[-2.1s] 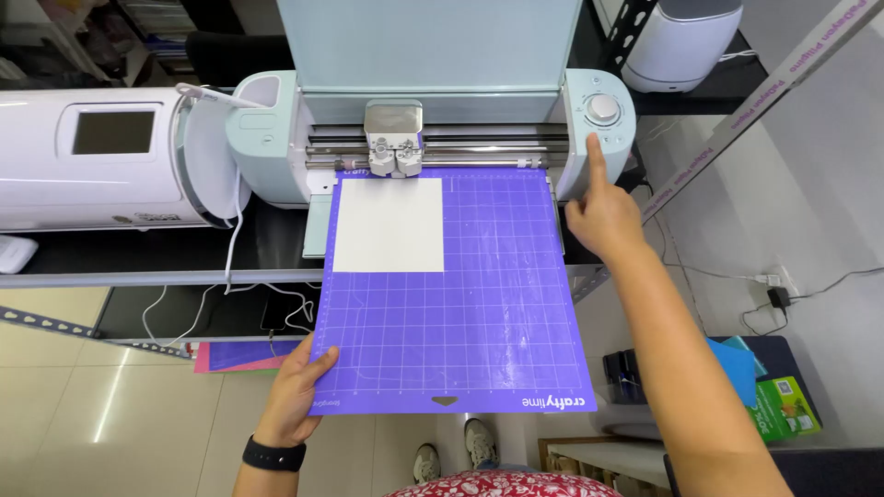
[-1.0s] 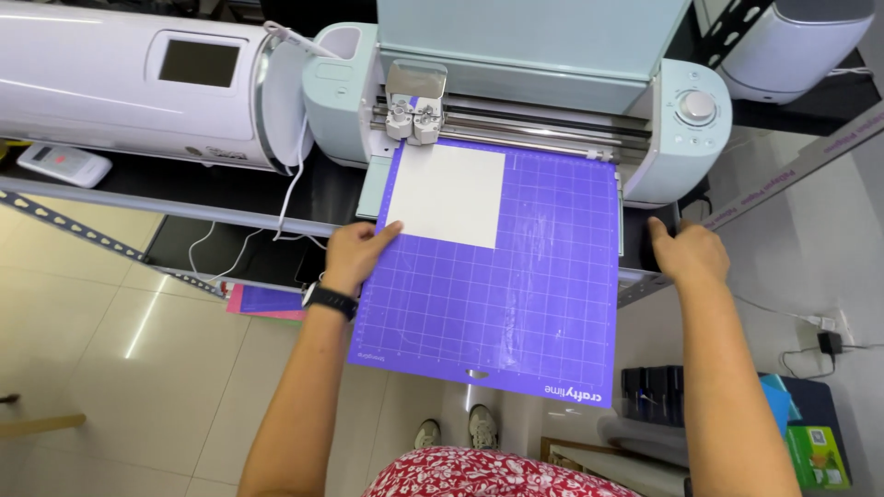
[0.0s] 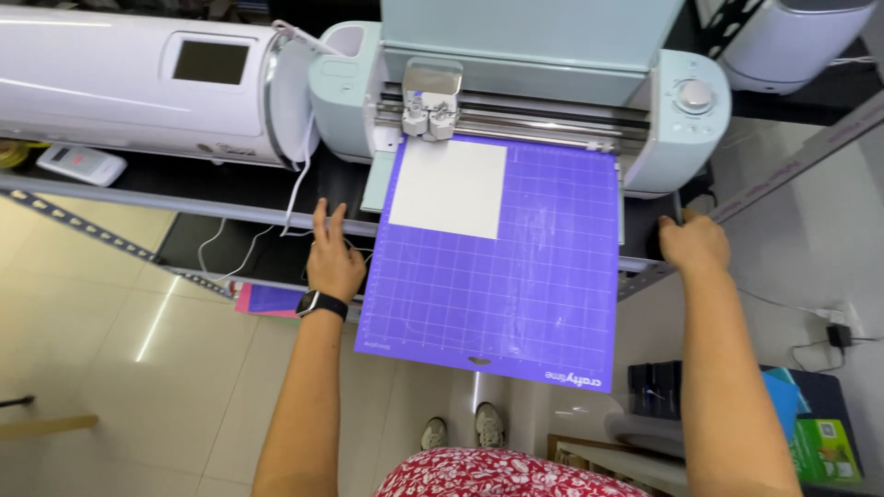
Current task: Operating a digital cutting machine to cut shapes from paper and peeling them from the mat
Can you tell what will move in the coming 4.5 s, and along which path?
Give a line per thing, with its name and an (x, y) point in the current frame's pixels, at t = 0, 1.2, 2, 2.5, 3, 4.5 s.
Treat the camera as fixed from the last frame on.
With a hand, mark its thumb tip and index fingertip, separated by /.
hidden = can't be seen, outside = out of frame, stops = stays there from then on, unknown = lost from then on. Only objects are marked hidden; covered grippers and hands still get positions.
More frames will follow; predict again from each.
right hand: (664, 219)/(674, 224) (679, 231)/(680, 219) (682, 229)/(680, 219) (681, 228)/(682, 217) (674, 199)/(706, 131) (668, 224)/(684, 217)

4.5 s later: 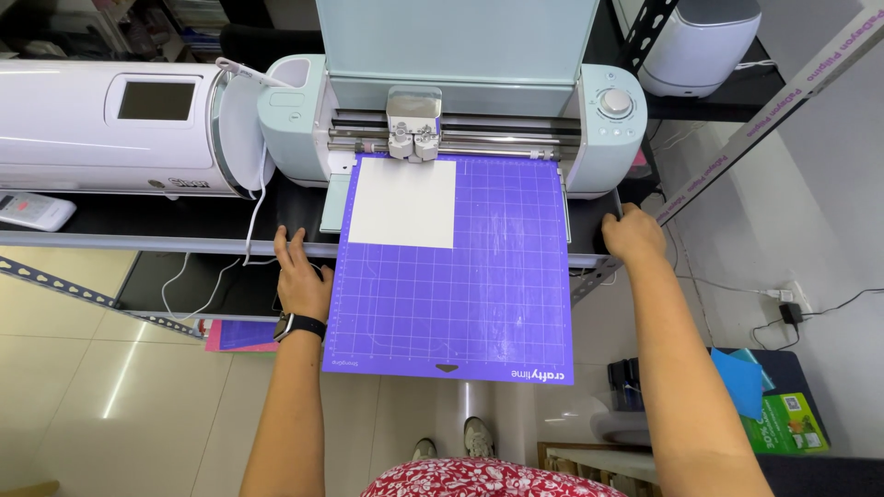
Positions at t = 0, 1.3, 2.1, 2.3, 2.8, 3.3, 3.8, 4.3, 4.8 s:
right hand: (609, 217)/(624, 210) (619, 221)/(623, 211) (624, 224)/(622, 218) (625, 222)/(621, 214) (618, 221)/(626, 212) (620, 222)/(626, 216) (625, 225)/(618, 215) stops

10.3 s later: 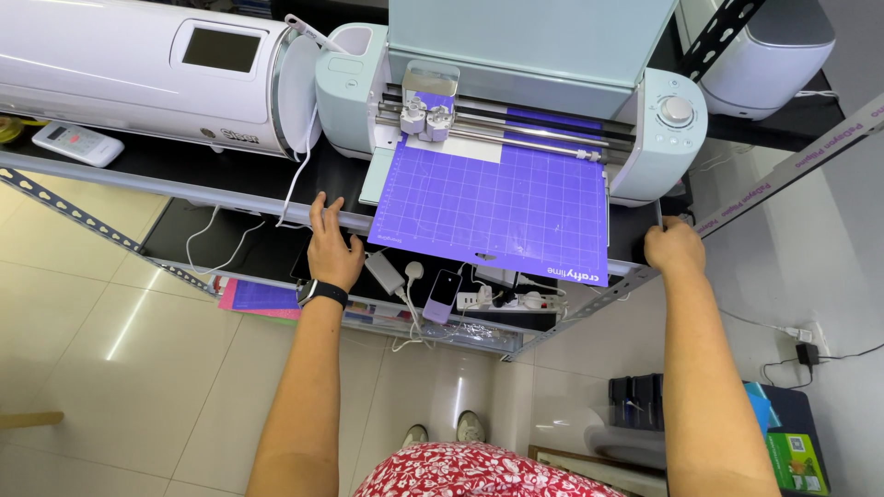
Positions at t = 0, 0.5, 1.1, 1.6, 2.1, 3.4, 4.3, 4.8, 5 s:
right hand: (656, 229)/(661, 223) (657, 228)/(662, 222) (659, 229)/(662, 222) (657, 229)/(661, 223) (659, 229)/(660, 221) (659, 225)/(661, 219) (658, 225)/(661, 221) (666, 215)/(713, 167) (643, 196)/(671, 137)

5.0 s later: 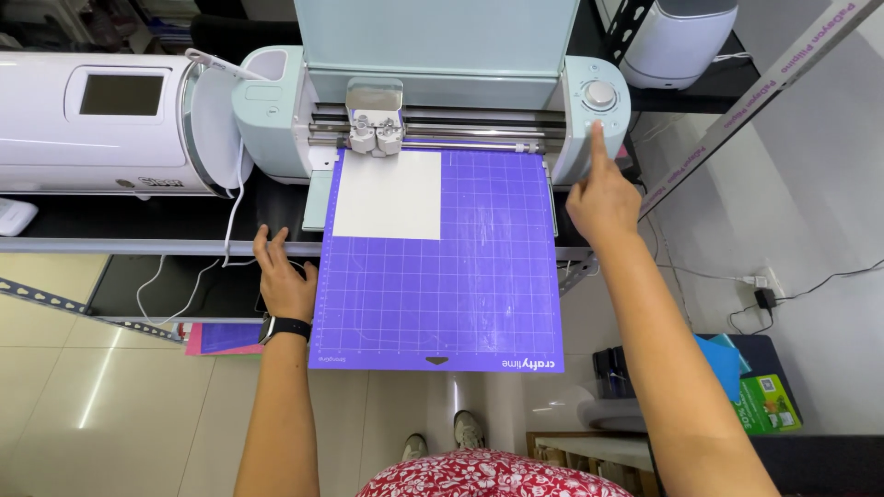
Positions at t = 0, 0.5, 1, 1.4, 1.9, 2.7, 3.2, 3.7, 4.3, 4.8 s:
purple cutting mat: (438, 253) (438, 253) (439, 256) (445, 276) (457, 297) (468, 327) (536, 365) (673, 491) (840, 432) (881, 495)
white paper sheet (outer part around the circle): (388, 195) (388, 195) (386, 193) (385, 216) (391, 241) (430, 271) (536, 308) (774, 451) outside hidden
white paper circle: hidden hidden hidden hidden hidden hidden hidden (697, 432) outside hidden
left hand: (306, 266)/(286, 231) (299, 267)/(288, 231) (319, 266)/(307, 244) (348, 304)/(344, 277) (367, 346)/(364, 320) (396, 367)/(401, 344) (469, 392)/(481, 357) (563, 436)/(598, 407) (724, 357)/(769, 352) unknown
right hand: (585, 186)/(601, 126) (576, 186)/(592, 123) (574, 184)/(594, 119) (434, 256)/(429, 232) (356, 332)/(355, 277) (392, 342)/(393, 298) (495, 361)/(497, 366) (835, 463)/(830, 457) outside outside

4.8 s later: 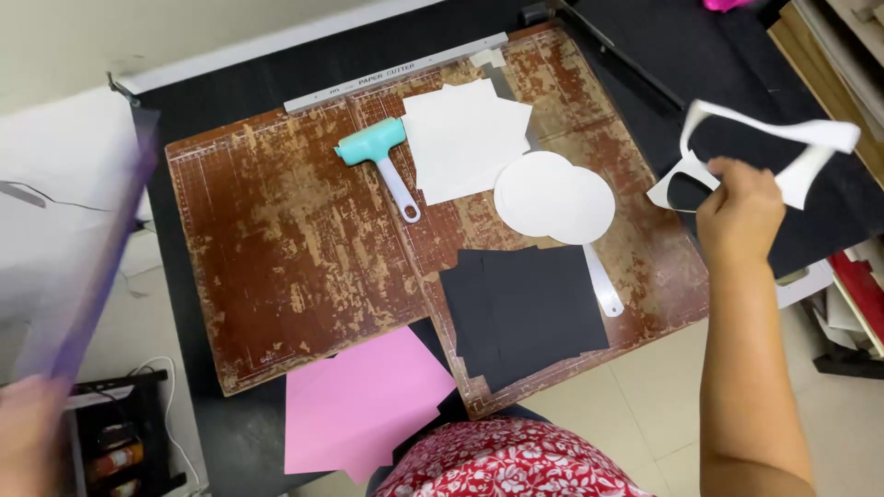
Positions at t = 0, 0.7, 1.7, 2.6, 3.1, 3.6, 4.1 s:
purple cutting mat: (147, 432) (238, 339) (243, 334) (229, 345) (45, 386) (227, 324) (310, 296)
white paper sheet (outer part around the circle): (767, 145) (694, 206) (694, 206) (694, 206) (694, 206) (694, 206) hidden
white paper circle: hidden hidden hidden (352, 275) (575, 175) (568, 189) (568, 189)
right hand: (728, 189)/(710, 162) (319, 322)/(317, 263) (348, 300)/(355, 274) (377, 287)/(375, 294) (579, 224)/(574, 210) (497, 170)/(526, 143) (454, 154)/(514, 98)

